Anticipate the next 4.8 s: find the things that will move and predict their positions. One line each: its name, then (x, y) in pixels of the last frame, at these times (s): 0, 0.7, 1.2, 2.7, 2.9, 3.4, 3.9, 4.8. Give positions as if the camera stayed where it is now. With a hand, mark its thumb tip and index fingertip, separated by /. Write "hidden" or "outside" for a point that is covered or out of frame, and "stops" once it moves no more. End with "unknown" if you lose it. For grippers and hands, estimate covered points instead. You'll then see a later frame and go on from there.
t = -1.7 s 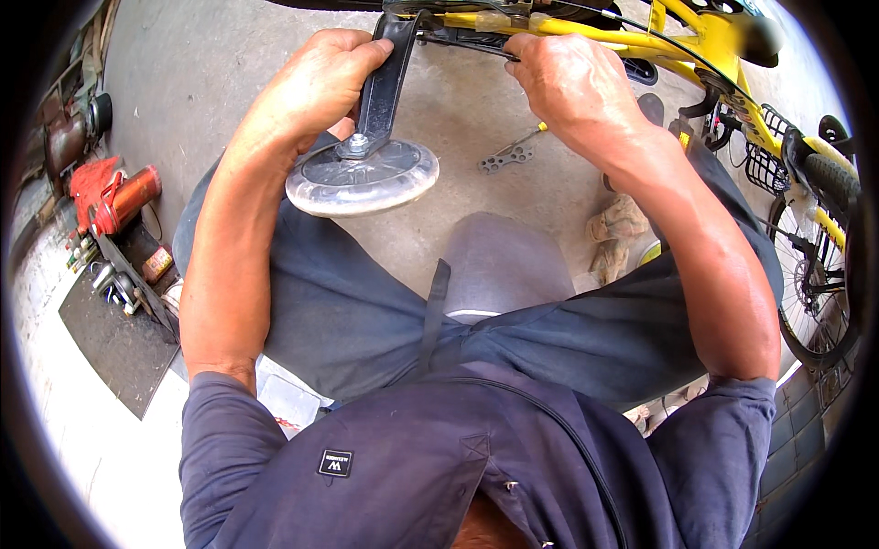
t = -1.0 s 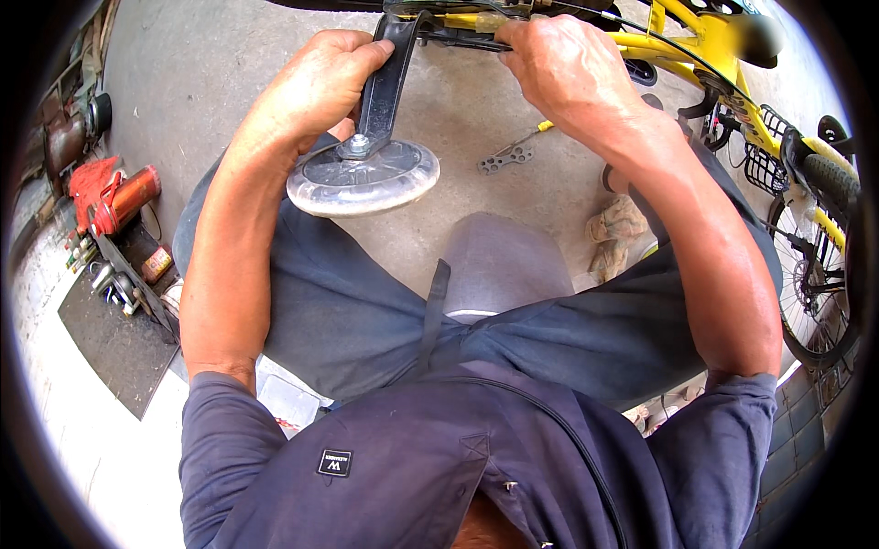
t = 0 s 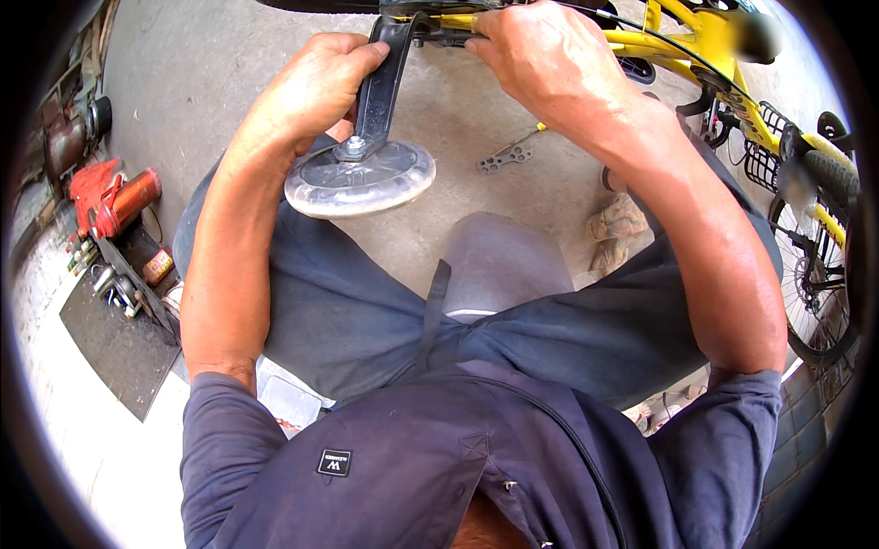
dark metal wrench: (460, 37) (483, 47) (482, 67) (464, 42) (456, 38) (426, 36) (462, 45) (488, 52)
right hand: (502, 51)/(514, 64) (522, 73)/(520, 75) (519, 83)/(526, 79) (508, 55)/(518, 63) (496, 46)/(504, 53) (471, 52)/(477, 60) (482, 63)/(503, 60) (513, 70)/(532, 69)

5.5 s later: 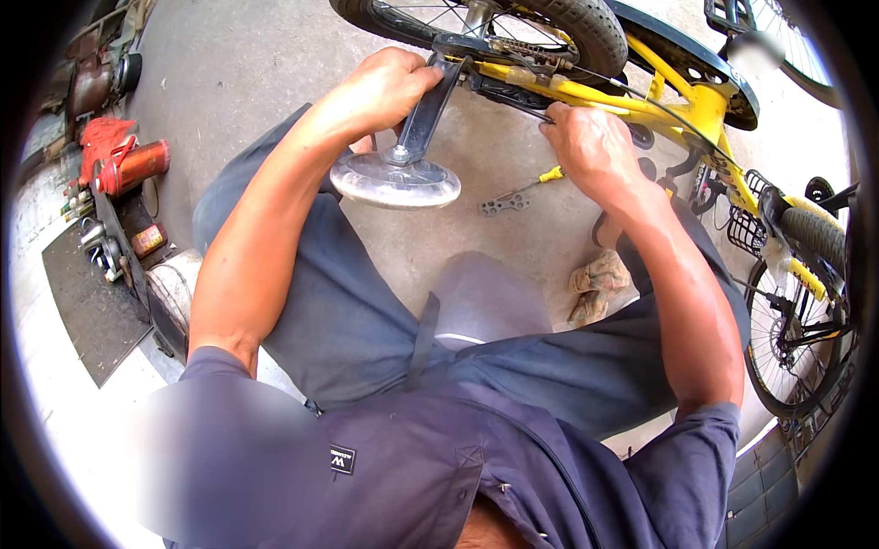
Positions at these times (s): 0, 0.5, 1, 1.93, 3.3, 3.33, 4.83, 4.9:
dark metal wrench: (525, 108) (520, 99) (510, 97) (506, 93) stops
left hand: (441, 71)/(422, 98) (439, 61)/(423, 83) (433, 54)/(418, 72) (430, 46)/(413, 59) (433, 54)/(419, 57) (435, 54)/(420, 57) (427, 54)/(409, 64) (429, 55)/(411, 65)
right hand: (549, 129)/(559, 131) (551, 118)/(557, 116) (534, 116)/(540, 105) (542, 112)/(541, 112) (530, 110)/(527, 108) (530, 110)/(526, 109) (530, 111)/(533, 113) (531, 112)/(533, 114)

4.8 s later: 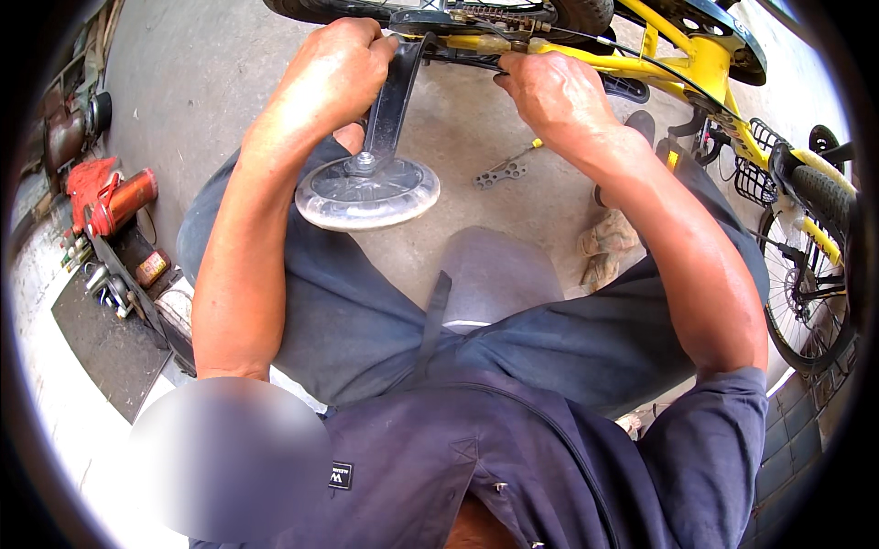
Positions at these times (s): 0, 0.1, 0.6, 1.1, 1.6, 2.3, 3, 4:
dark metal wrench: (479, 63) (479, 64) (478, 65) (480, 65) (480, 66) (490, 77) (478, 62) (459, 60)
right hand: (513, 81)/(516, 83) (513, 83)/(517, 84) (509, 81)/(516, 82) (512, 81)/(517, 82) (496, 81)/(507, 78) (519, 93)/(524, 85) (505, 71)/(507, 58) (493, 74)/(491, 68)

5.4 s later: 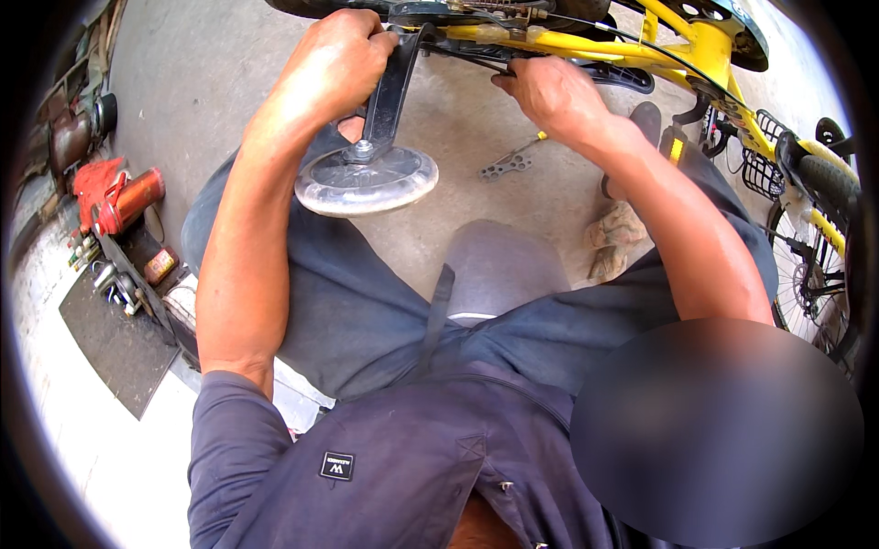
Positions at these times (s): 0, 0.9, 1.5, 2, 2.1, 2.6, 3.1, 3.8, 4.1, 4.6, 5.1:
dark metal wrench: (483, 63) (483, 56) (478, 50) (454, 48) (448, 44) (436, 40) (447, 46) (470, 52) (480, 55) (483, 68) (476, 55)
right hand: (498, 81)/(520, 85) (510, 71)/(517, 64) (500, 61)/(505, 44) (484, 53)/(501, 63) (478, 45)/(495, 57) (470, 48)/(480, 61) (472, 62)/(485, 62) (494, 65)/(516, 61) (502, 73)/(529, 71) (507, 87)/(533, 92) (497, 71)/(517, 67)

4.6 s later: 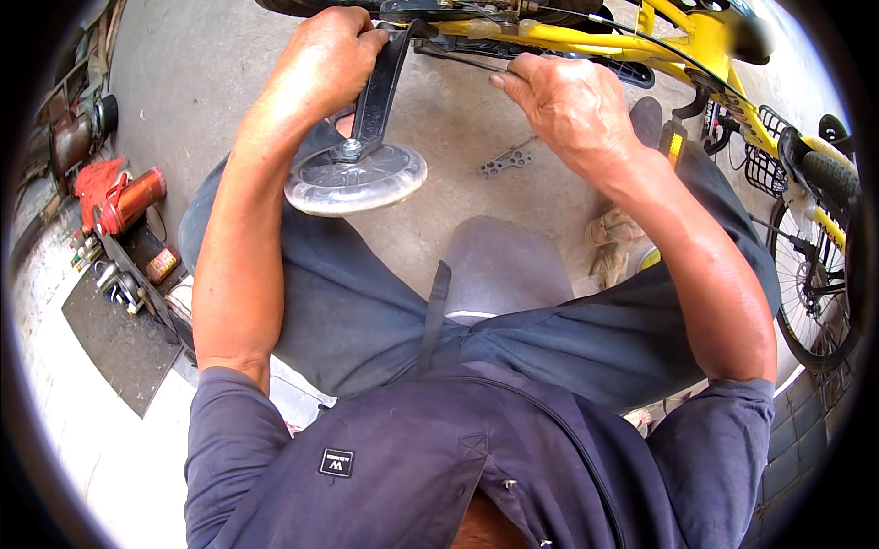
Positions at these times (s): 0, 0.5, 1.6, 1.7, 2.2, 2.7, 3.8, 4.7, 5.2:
dark metal wrench: (477, 63) (469, 50) stops
right hand: (501, 82)/(528, 87) (491, 65)/(511, 62) (511, 66)/(515, 68) (499, 64)/(515, 62) (497, 64)/(509, 62) (499, 64)/(515, 67) (494, 63)/(511, 56) stops

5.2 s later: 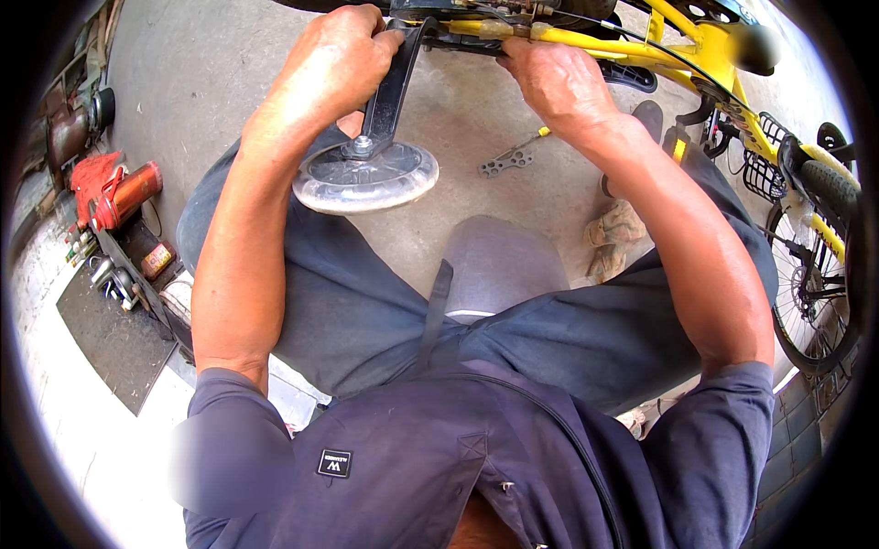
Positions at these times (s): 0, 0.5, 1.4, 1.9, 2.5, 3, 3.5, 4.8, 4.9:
dark metal wrench: (481, 49) (482, 49) (486, 61) (481, 46) (475, 45) (445, 35) (451, 37) (464, 44) (464, 44)
right hand: (506, 62)/(519, 59) (500, 58)/(510, 54) (510, 73)/(519, 67) (505, 55)/(512, 43) (504, 56)/(516, 57) (474, 34)/(491, 41) (490, 47)/(500, 56) (491, 53)/(508, 48) (492, 54)/(510, 50)

